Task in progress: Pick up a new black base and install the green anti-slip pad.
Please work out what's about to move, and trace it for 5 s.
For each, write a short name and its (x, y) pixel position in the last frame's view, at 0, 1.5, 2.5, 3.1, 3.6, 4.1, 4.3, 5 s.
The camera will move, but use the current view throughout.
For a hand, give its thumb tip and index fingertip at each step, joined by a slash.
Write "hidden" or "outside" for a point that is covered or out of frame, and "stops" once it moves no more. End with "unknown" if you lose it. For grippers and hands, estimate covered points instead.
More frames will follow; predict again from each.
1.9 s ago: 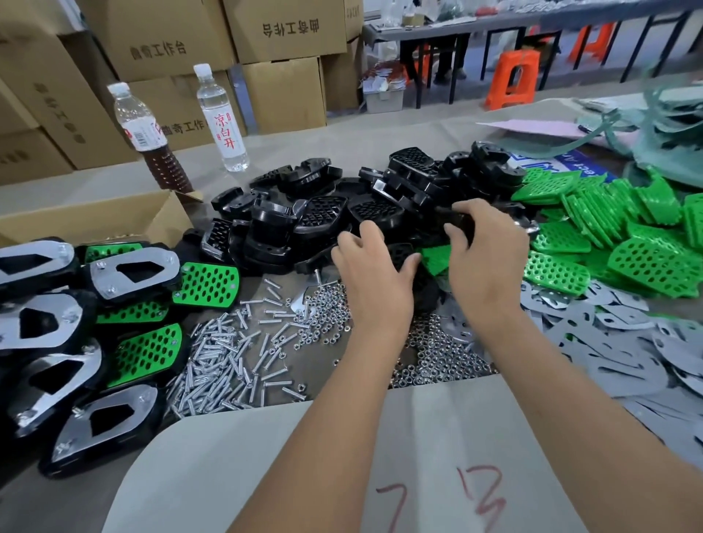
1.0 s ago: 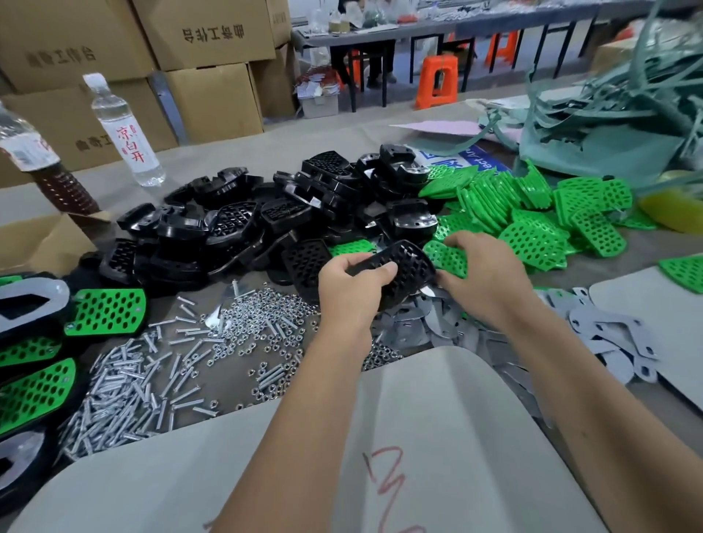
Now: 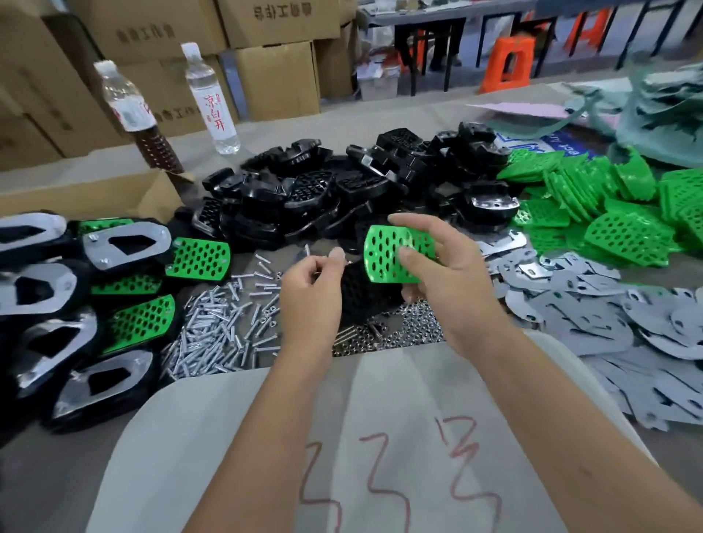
black plastic base: (365, 291) (360, 289) (342, 266) (343, 282) (354, 279) (357, 280) (362, 278) (365, 275)
green perforated anti-slip pad: (399, 254) (402, 248) (389, 236) (361, 278) (368, 272) (371, 273) (376, 271) (382, 269)
left hand: (341, 247)/(351, 274) (315, 254)/(342, 267) (318, 265)/(326, 246) (317, 259)/(342, 253) (325, 257)/(352, 252) (326, 251)/(354, 254) (339, 252)/(361, 252) (361, 272)/(359, 255)
right hand: (399, 258)/(391, 221) (405, 242)/(403, 240) (388, 250)/(383, 239) (366, 272)/(359, 243) (363, 266)/(385, 247) (364, 270)/(389, 252) (369, 265)/(395, 248) (375, 266)/(403, 249)

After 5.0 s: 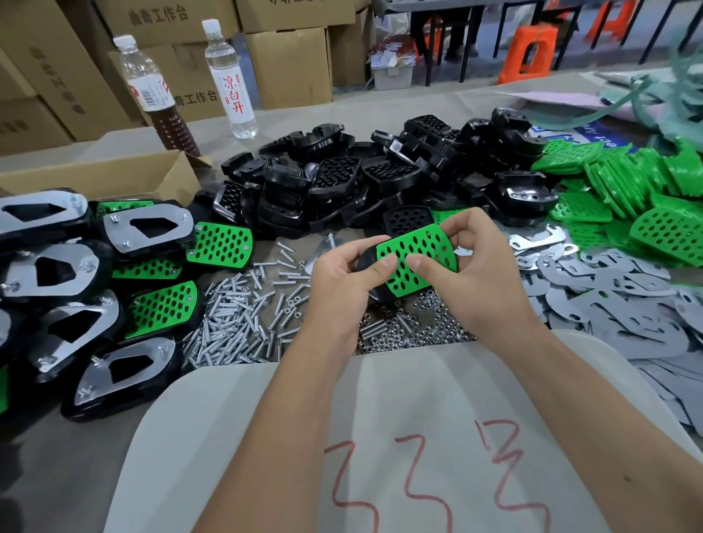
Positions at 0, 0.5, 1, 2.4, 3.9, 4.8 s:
black plastic base: (398, 266) (403, 266) (405, 269) (409, 273) (415, 267) (402, 273)
green perforated anti-slip pad: (416, 260) (421, 260) (418, 265) (423, 269) (432, 264) (412, 271)
left hand: (393, 263)/(390, 245) (381, 254)/(389, 243) (386, 253)/(388, 240) (407, 277)/(398, 261) (392, 255)/(402, 253) (365, 232)/(400, 252)
right hand: (409, 257)/(440, 240) (414, 257)/(437, 237) (412, 260)/(437, 239) (415, 270)/(439, 244) (433, 264)/(426, 237) (408, 271)/(401, 250)

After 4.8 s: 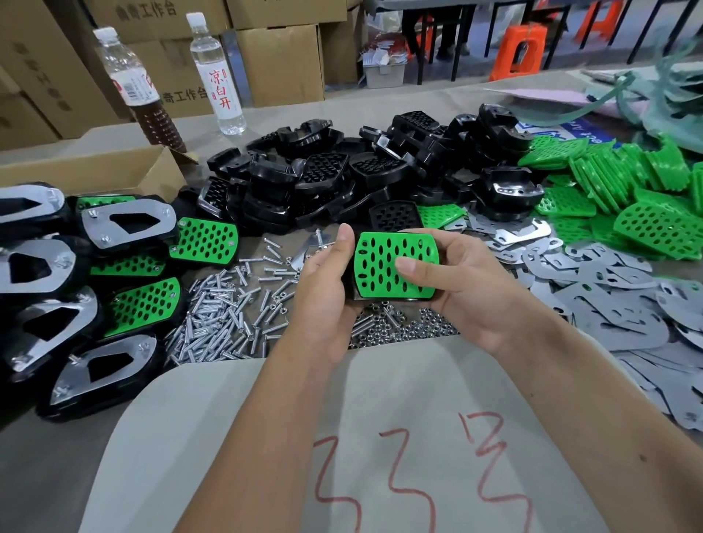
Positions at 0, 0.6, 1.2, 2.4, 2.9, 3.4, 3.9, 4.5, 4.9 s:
black plastic base: (387, 267) (393, 270) (387, 268) (387, 278) (374, 281) (375, 278) (386, 280) (380, 280) (379, 284)
green perforated anti-slip pad: (397, 265) (404, 268) (396, 265) (396, 273) (380, 273) (383, 271) (393, 274) (386, 275) (386, 278)
left hand: (350, 226)/(385, 246) (378, 240)/(384, 256) (364, 242)/(375, 255) (382, 247)/(388, 250) (379, 259)/(370, 252) (382, 252)/(386, 254) (401, 257)/(396, 252) (389, 260)/(380, 254) (390, 260)/(388, 257)
right hand: (392, 264)/(386, 244) (404, 272)/(398, 247) (409, 253)/(394, 249) (414, 250)/(400, 243) (405, 256)/(386, 256) (410, 237)/(383, 254) (424, 241)/(392, 259) (408, 255)/(390, 253) (407, 257)/(391, 256)

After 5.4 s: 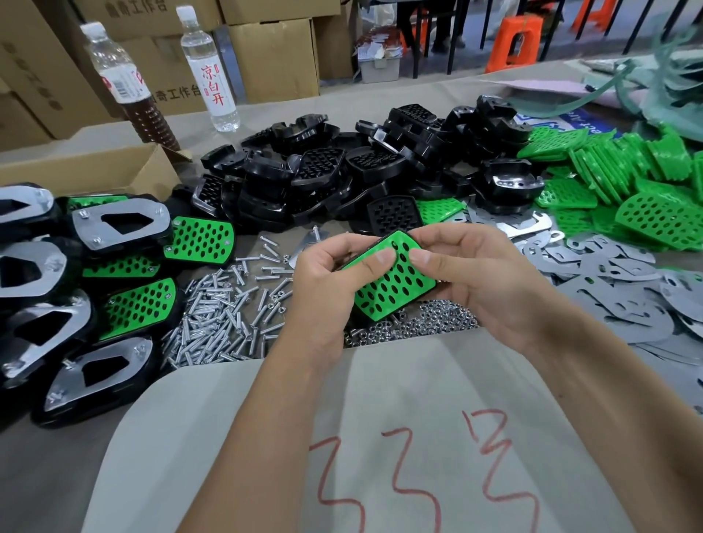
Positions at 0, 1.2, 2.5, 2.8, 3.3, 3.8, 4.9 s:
black plastic base: (382, 281) (379, 293) (403, 248) (396, 280) (398, 281) (400, 271) (404, 277)
green perforated anti-slip pad: (389, 275) (387, 286) (403, 228) hidden hidden hidden hidden
left hand: (392, 256)/(392, 249) (399, 273)/(387, 253) (395, 260)/(399, 241) (388, 251)/(387, 252) (389, 256)/(387, 258) (393, 242)/(394, 231) (402, 267)/(393, 242)
right hand: (412, 253)/(393, 251) (406, 257)/(394, 255) (402, 264)/(408, 226) (406, 254)/(398, 249) (399, 261)/(403, 263) (411, 242)/(406, 246) (411, 243)/(414, 250)

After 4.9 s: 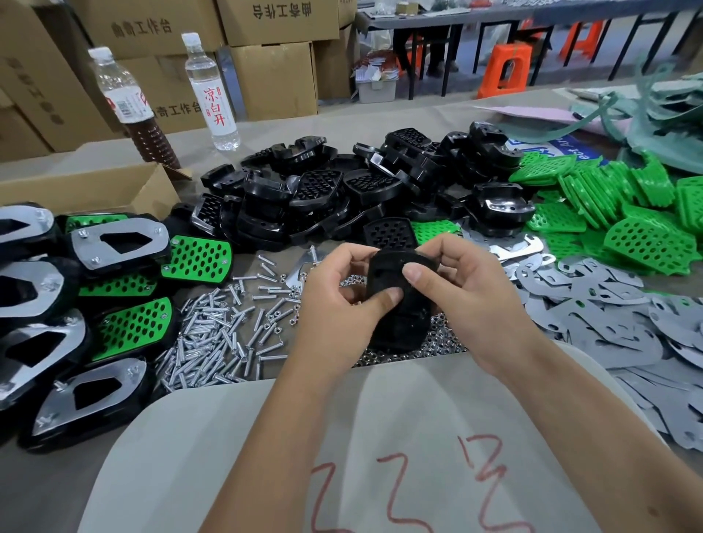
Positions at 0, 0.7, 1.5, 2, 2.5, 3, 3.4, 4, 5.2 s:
black plastic base: (400, 299) (403, 271) (403, 257) (378, 287) (301, 251) (315, 255) (341, 262) (357, 265) (349, 254)
green perforated anti-slip pad: hidden hidden hidden (377, 273) (304, 257) (319, 262) (344, 270) (363, 273) (353, 259)
silver screw: hidden hidden hidden hidden (362, 339) (359, 335) (403, 265) (378, 301) (366, 291)
left hand: (398, 289)/(389, 264) (405, 283)/(386, 284) (396, 281)/(374, 279) (352, 258)/(362, 268) (292, 266)/(285, 248) (312, 267)/(300, 250) (336, 275)/(321, 252) (368, 271)/(339, 252) (344, 262)/(322, 249)
right hand: (407, 266)/(410, 273) (422, 254)/(417, 240) (405, 271)/(422, 238) (410, 286)/(389, 243) (354, 344)/(346, 336) (362, 332)/(358, 328) (414, 267)/(395, 260) (377, 296)/(381, 297) (369, 287)/(394, 280)

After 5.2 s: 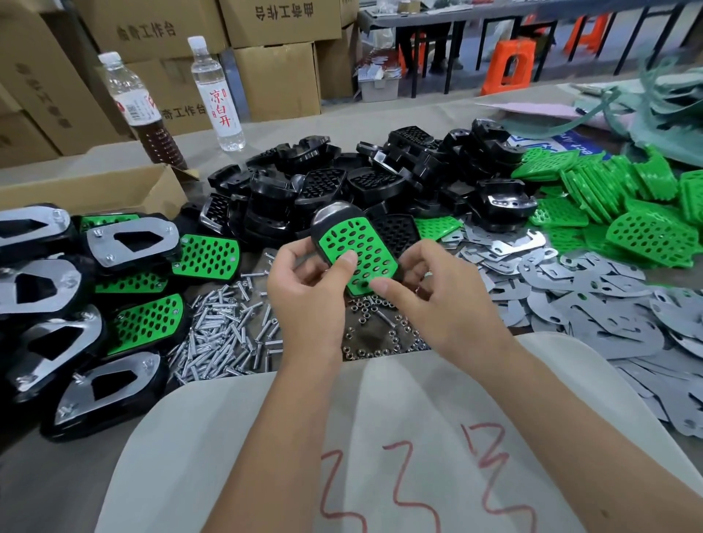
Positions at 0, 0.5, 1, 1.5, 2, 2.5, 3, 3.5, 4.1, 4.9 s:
black plastic base: (354, 249) (351, 265) (376, 285) (375, 287) (374, 290) (360, 279) (370, 262) (347, 272) (395, 282) (395, 284)
green perforated anti-slip pad: (358, 255) (353, 272) (377, 293) (377, 295) (376, 298) (361, 286) (369, 270) (348, 279) (400, 290) (400, 292)
silver screw: (371, 286) (363, 296) (372, 321) (374, 325) (374, 328) (363, 315) (360, 298) (356, 303) (378, 310) (411, 319)
silver screw: hidden (392, 267) (398, 271) (388, 267) (385, 269) (375, 257) (367, 255) (360, 253) hidden hidden
left hand: (349, 257)/(328, 245) (344, 262)/(332, 251) (370, 272)/(368, 258) (371, 273)/(365, 260) (369, 277)/(364, 264) (352, 269)/(348, 257) (360, 256)/(362, 247) (328, 264)/(326, 258) (382, 272)/(374, 264) (380, 272)/(371, 265)
right hand: (374, 281)/(399, 274) (396, 267)/(406, 278) (408, 265)/(405, 272) (390, 259)/(404, 280) (388, 256)/(403, 281) (375, 246)/(390, 275) (386, 241)/(391, 252) (400, 295)/(402, 295) (395, 247)/(399, 251) (392, 249)/(399, 262)

